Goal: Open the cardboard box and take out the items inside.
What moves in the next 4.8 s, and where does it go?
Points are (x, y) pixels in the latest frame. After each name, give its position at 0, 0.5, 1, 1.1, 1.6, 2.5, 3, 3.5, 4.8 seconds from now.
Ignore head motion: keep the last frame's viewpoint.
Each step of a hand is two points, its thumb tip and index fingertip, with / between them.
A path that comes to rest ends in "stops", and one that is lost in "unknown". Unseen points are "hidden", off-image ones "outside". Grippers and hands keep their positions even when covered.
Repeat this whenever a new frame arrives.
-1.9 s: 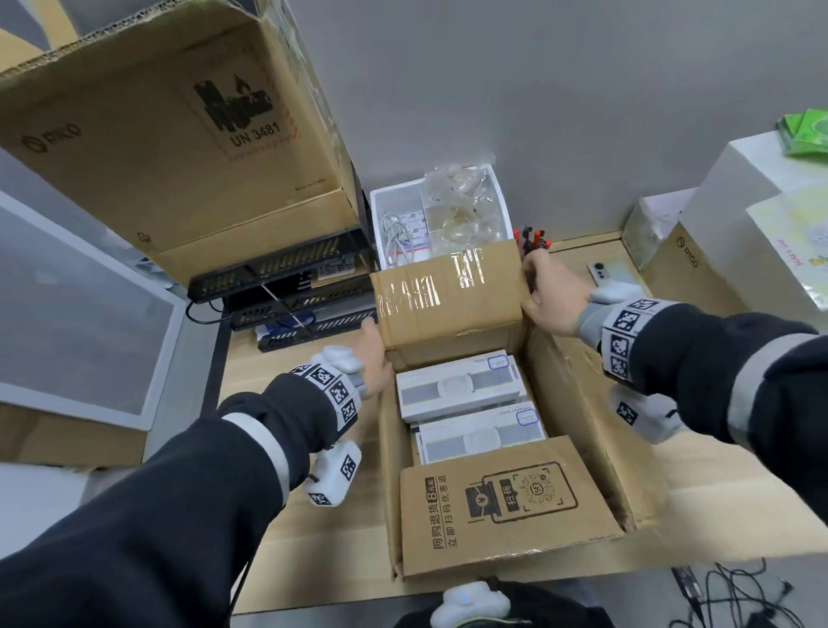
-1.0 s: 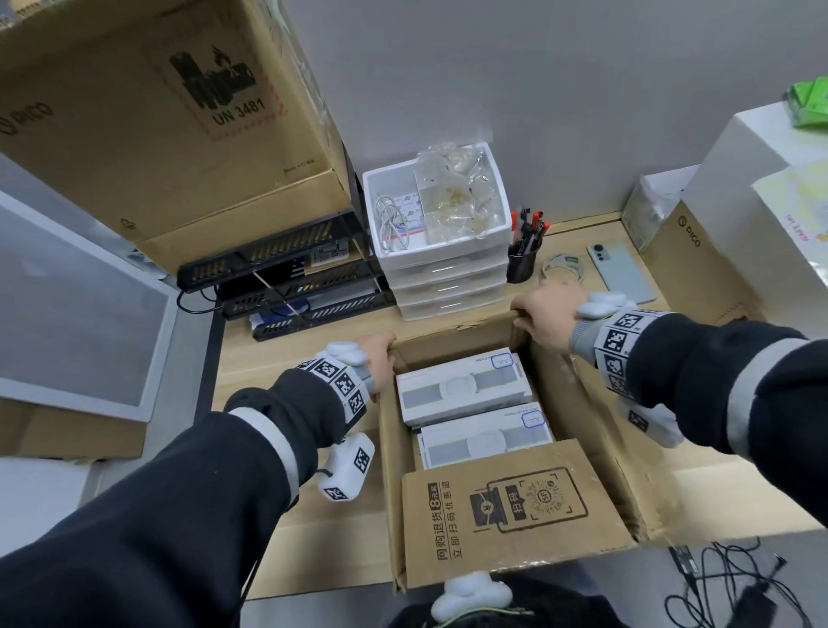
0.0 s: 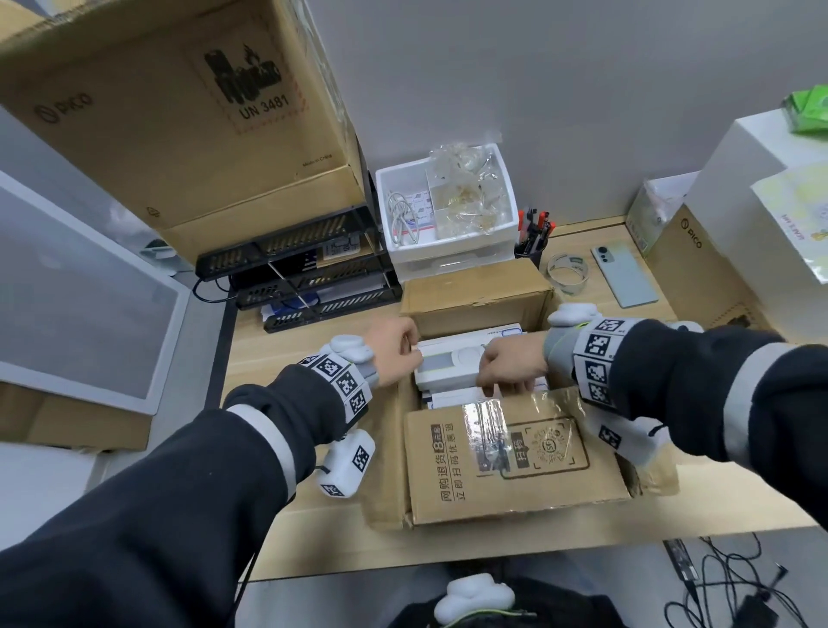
brown SF cardboard box: (498, 408) (504, 403) (504, 429) (503, 429) (498, 411) (502, 429) stops
large clear tub of colored clips: hidden (545, 477) (545, 477) (545, 477) (545, 477) (539, 479) (535, 470) (526, 472) (385, 379)
small clear tub of colored clips: hidden (452, 476) (452, 476) (452, 476) (452, 476) (452, 476) (452, 476) hidden (435, 477)
white rectangular product box: (472, 395) (472, 395) (472, 395) (472, 395) (472, 395) (472, 395) (491, 400) stops
left hand: (414, 352)/(413, 347) (450, 488)/(432, 440) (486, 560)/(453, 509) (488, 559)/(453, 511) (472, 532)/(445, 510) unknown

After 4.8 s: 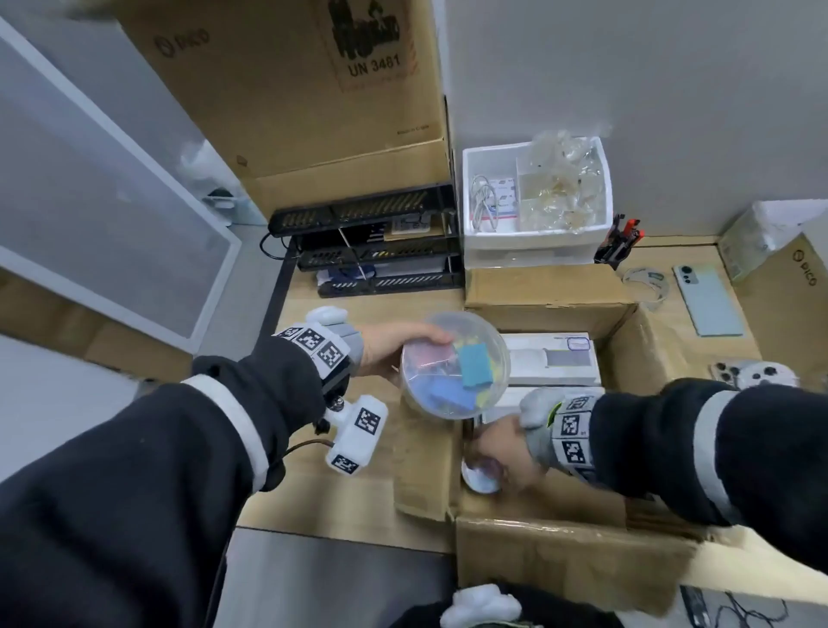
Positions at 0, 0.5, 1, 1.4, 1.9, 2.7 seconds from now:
large clear tub of colored clips: (454, 366) (457, 365) (438, 364) (374, 322) (325, 337) (326, 313)
small clear tub of colored clips: (481, 474) (488, 474) (493, 359) (355, 266) (315, 294) (312, 283)
left hand: (461, 346)/(455, 364) (455, 339)/(457, 365) (457, 329)/(453, 355) (359, 277)/(387, 314) (306, 299)/(336, 325) (319, 307)/(329, 315)
right hand: (500, 479)/(481, 460) (491, 474)/(475, 460) (511, 396)/(477, 343) (366, 293)/(370, 250) (325, 312)/(327, 282) (331, 305)/(318, 280)

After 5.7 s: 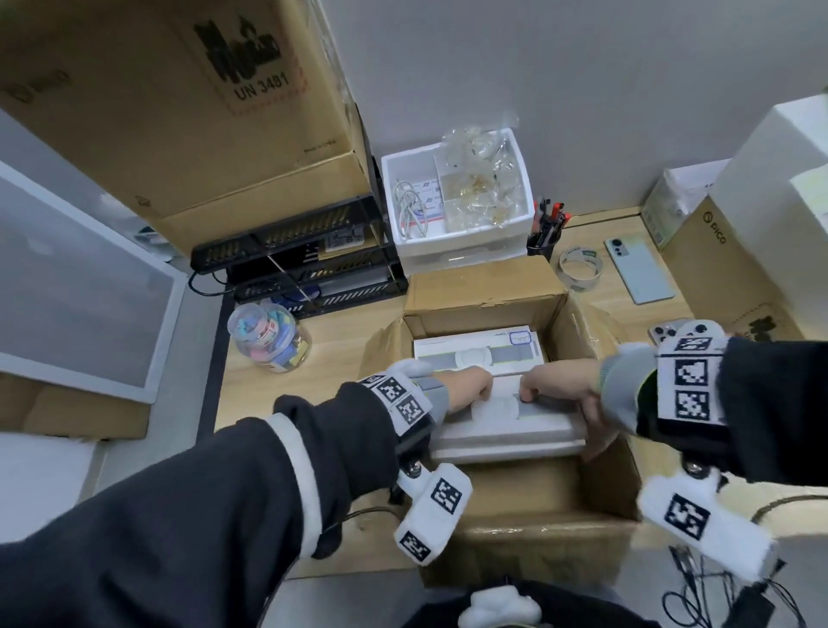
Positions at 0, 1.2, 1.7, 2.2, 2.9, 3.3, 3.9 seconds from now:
white rectangular product box: (505, 421) (340, 317) (356, 318) (352, 312) (347, 308) stops
left hand: (470, 391)/(467, 394) (313, 320)/(295, 318) (334, 319)/(309, 316) (329, 318)/(305, 320) (402, 304)/(405, 319) (463, 325)/(451, 332) (443, 347)/(443, 359)

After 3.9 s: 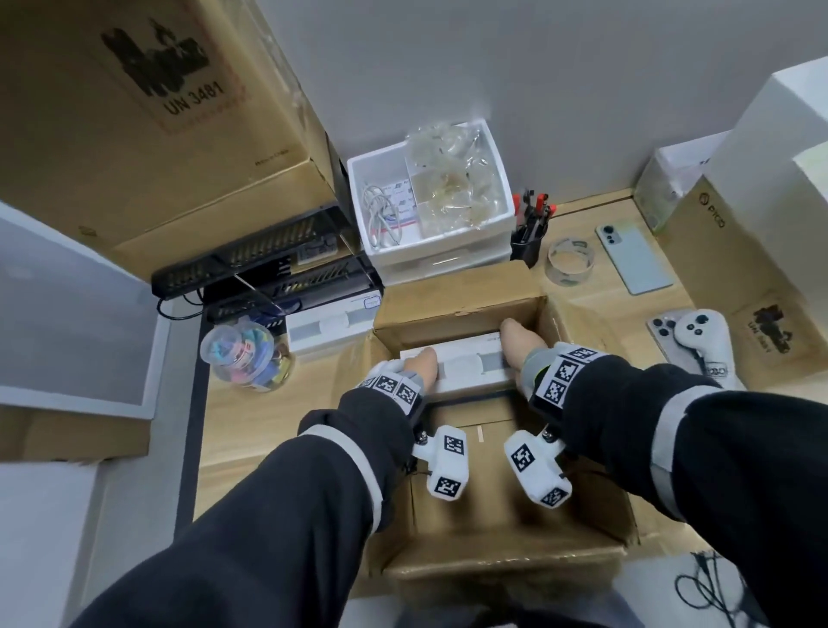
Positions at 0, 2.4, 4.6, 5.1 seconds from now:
white rectangular product box: (459, 365) (308, 349) (317, 359) (309, 362)
left hand: (427, 358)/(428, 369) (283, 337)/(283, 353) unknown
right hand: (501, 325)/(508, 346) (341, 339)/(344, 330) (352, 321)/(366, 326) unknown

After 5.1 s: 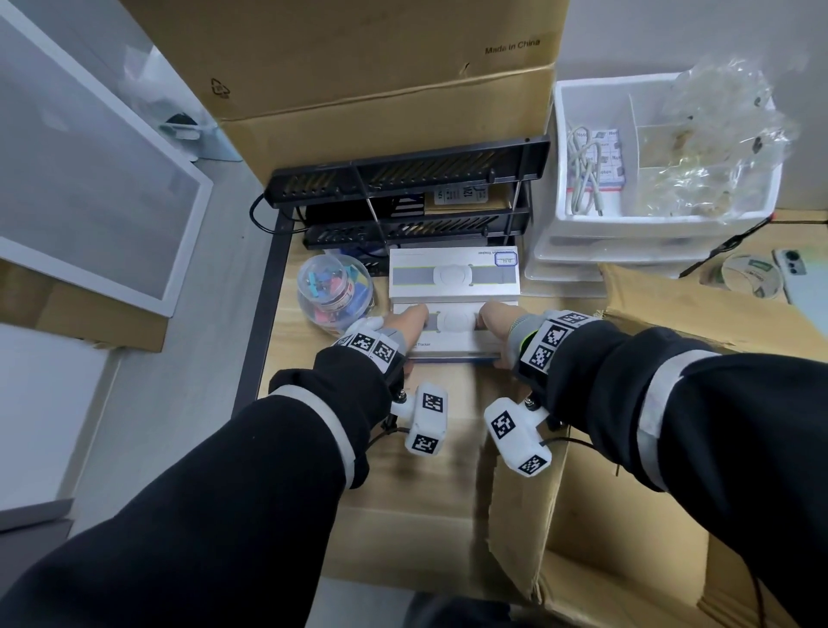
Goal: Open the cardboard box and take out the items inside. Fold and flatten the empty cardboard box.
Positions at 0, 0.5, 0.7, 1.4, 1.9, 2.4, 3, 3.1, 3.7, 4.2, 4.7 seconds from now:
brown SF cardboard box: (647, 479) (647, 479) (647, 479) (685, 490) (673, 480) (700, 467) (708, 456) (703, 453) (755, 431) (742, 425) (801, 454)
white rectangular product box: (463, 342) (476, 360) (770, 598) stops

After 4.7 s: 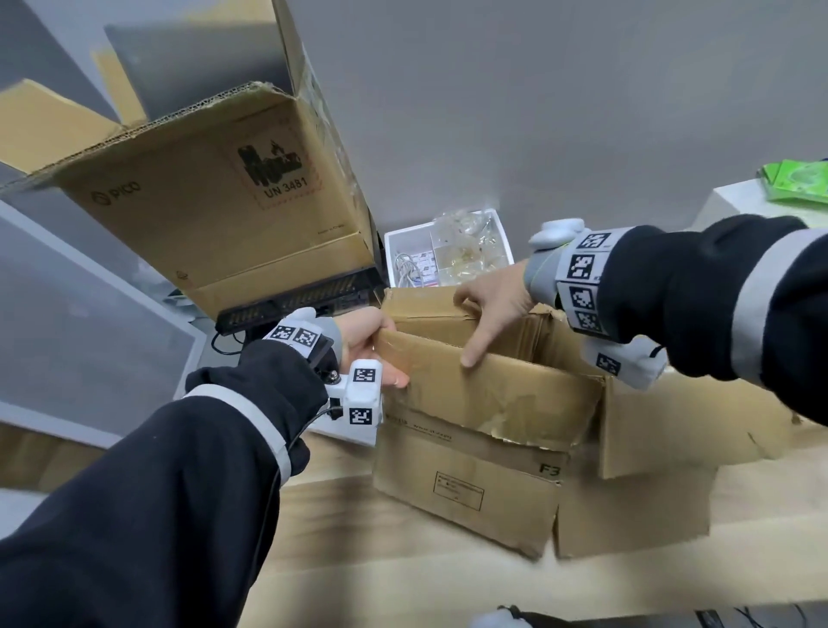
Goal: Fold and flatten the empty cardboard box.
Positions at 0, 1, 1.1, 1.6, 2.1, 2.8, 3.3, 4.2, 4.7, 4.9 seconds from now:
brown SF cardboard box: (550, 421) (529, 442) (528, 442) (535, 442) (545, 464) (574, 471) (556, 466) (538, 461) (523, 458) (527, 454)
left hand: (386, 352)/(391, 350) (365, 392)/(380, 372) (359, 398)/(377, 372) (368, 388)/(401, 368) (400, 397)/(413, 379) (417, 371)/(422, 382) (404, 374)/(406, 376) (399, 383)/(392, 369) (384, 374)/(368, 368) (384, 373)/(372, 367)
right hand: (462, 359)/(461, 303) (474, 359)/(470, 347) (474, 356)/(474, 344) (478, 359)/(466, 341) (464, 366)/(448, 346) (415, 357)/(430, 361) (434, 327)/(441, 327) (510, 314)/(521, 304) (543, 357)/(541, 348) (530, 403)/(529, 362)

